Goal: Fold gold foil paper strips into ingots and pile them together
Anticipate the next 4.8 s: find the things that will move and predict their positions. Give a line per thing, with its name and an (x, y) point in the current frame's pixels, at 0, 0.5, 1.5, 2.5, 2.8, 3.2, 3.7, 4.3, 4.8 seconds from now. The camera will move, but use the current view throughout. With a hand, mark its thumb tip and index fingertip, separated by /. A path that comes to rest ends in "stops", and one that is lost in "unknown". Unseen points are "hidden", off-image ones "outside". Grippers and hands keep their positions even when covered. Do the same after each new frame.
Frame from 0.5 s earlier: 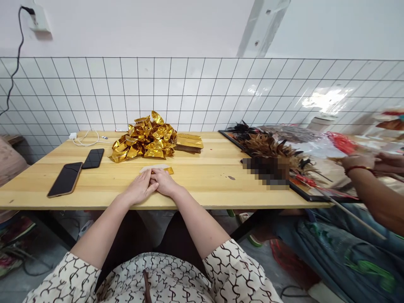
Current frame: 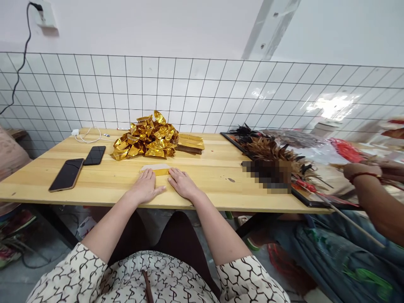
left hand: (164, 186)/(157, 173) (162, 187)/(154, 173) (157, 189)/(150, 173) (147, 183)/(145, 175) (144, 181)/(146, 178) (145, 179)/(145, 179) (143, 177)/(146, 173) (144, 172)/(147, 173) (142, 171)/(146, 170)
right hand: (167, 177)/(166, 170) (167, 177)/(166, 170) (161, 180)/(161, 172) (162, 180)/(162, 173) (164, 180)/(164, 173) (159, 175)/(156, 171) (143, 177)/(143, 175) (146, 172)/(145, 175) (150, 172)/(150, 171)

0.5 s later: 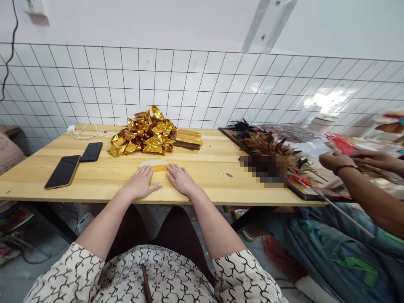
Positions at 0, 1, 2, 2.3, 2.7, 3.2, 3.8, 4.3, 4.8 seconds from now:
left hand: (161, 183)/(153, 170) (155, 186)/(149, 170) (146, 180)/(144, 171) (142, 177)/(145, 175) (144, 175)/(143, 175) (142, 173)/(144, 170) (143, 169)/(146, 169) (141, 168)/(144, 167) (140, 167)/(142, 168)
right hand: (166, 173)/(165, 166) (160, 177)/(160, 168) (161, 176)/(161, 169) (162, 176)/(163, 169) (157, 171)/(155, 168) (142, 173)/(142, 171) (145, 169)/(144, 171) (148, 169)/(148, 167) (149, 171)/(143, 171)

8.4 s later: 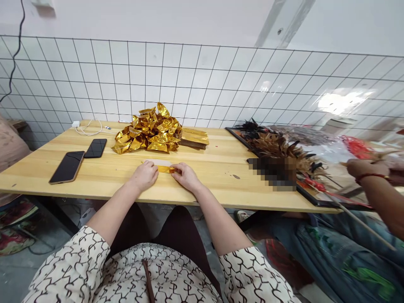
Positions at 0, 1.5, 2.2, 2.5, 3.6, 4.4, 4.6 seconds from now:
left hand: (157, 171)/(156, 173) (165, 178)/(166, 171) (164, 178)/(166, 172) (165, 178)/(166, 172) (164, 177)/(166, 172) (164, 178)/(165, 172) (157, 168)/(162, 165)
right hand: (172, 173)/(167, 168) (166, 165)/(170, 165) stops

